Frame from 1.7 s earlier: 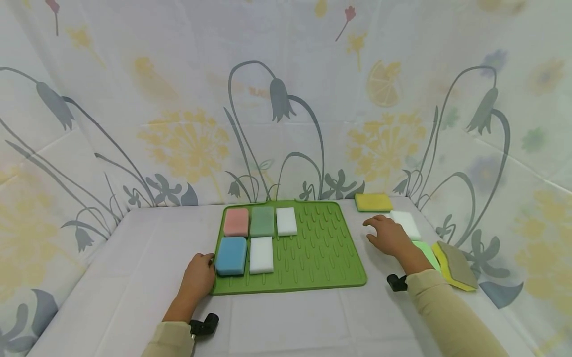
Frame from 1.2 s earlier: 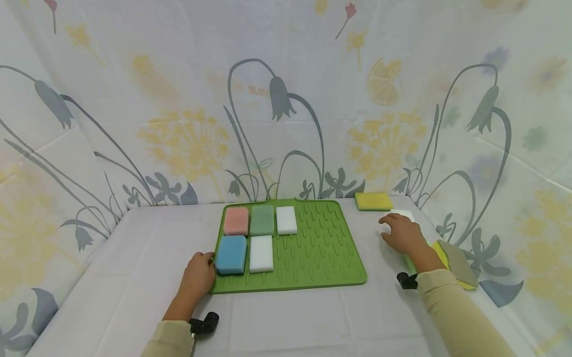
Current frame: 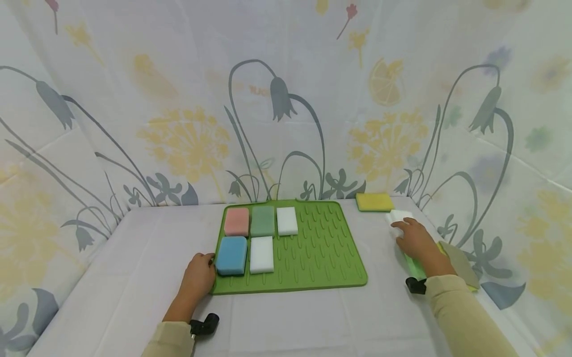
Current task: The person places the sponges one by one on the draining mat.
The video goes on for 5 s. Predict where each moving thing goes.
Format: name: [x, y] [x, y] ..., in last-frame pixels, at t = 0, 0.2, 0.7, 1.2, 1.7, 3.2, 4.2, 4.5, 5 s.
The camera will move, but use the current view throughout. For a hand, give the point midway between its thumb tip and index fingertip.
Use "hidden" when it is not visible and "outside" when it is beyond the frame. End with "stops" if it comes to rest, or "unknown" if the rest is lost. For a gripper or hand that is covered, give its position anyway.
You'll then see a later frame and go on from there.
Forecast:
white sponge: [402, 221] [398, 219] [386, 217] [372, 220] [355, 227] [307, 242] [289, 248] stops
right hand: [396, 231] [392, 230] [380, 228] [368, 231] [351, 238] [303, 253] [283, 257] stops

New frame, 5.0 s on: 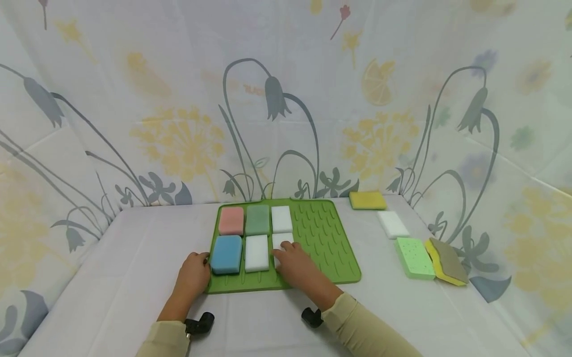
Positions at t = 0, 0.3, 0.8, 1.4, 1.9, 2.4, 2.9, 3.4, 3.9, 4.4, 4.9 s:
right hand: [277, 258] [278, 258] [279, 257] [292, 250] [309, 245] [326, 243] [343, 245] [364, 248] [380, 253] [395, 258] [400, 261]

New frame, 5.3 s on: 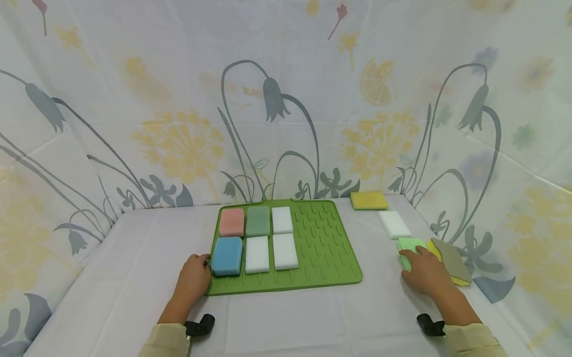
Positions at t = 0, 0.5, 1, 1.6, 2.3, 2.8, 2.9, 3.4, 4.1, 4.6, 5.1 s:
light green sponge: [415, 253] [413, 253] [406, 251] [388, 241] [366, 229] [347, 223] [344, 222] [331, 220] [319, 218] [312, 216] [306, 216]
right hand: [404, 262] [405, 263] [399, 258] [379, 247] [359, 235] [343, 230] [339, 230] [327, 227] [314, 223] [306, 220] [304, 217]

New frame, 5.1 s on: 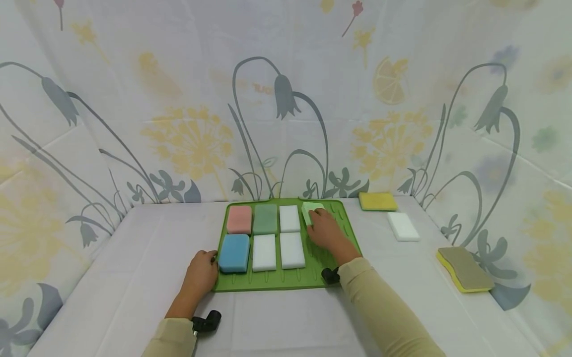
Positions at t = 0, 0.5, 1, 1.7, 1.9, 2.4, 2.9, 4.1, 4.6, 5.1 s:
right hand: [311, 217] [307, 217] [305, 221] [306, 222] [306, 221] [310, 222] [318, 222] [354, 226] [368, 227] [381, 229]

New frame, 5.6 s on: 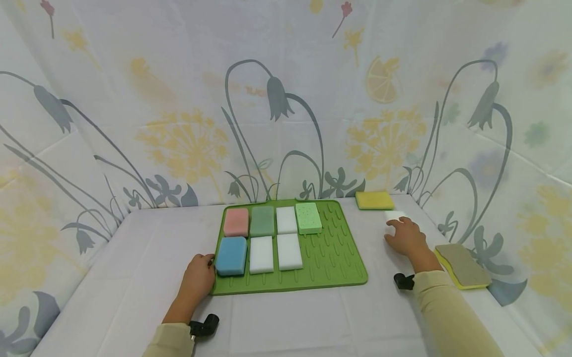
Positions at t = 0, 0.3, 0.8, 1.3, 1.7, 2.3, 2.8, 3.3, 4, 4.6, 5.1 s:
white sponge: [399, 221] [398, 222] [398, 222] [397, 222] [394, 224] [387, 225] [380, 228] [370, 229] [356, 234] [341, 240] [329, 245]
right hand: [388, 229] [392, 230] [393, 230] [392, 231] [389, 233] [382, 234] [375, 237] [366, 237] [354, 243] [340, 251] [328, 253]

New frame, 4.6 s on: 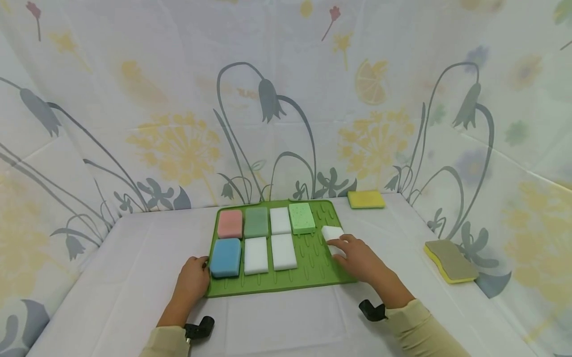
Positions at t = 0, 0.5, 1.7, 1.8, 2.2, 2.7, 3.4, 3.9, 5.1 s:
white sponge: [334, 239] [323, 244] [307, 247] stops
right hand: [333, 250] [322, 252] [304, 255] [304, 256] [303, 259] [303, 259] [308, 256] [325, 248] [362, 243]

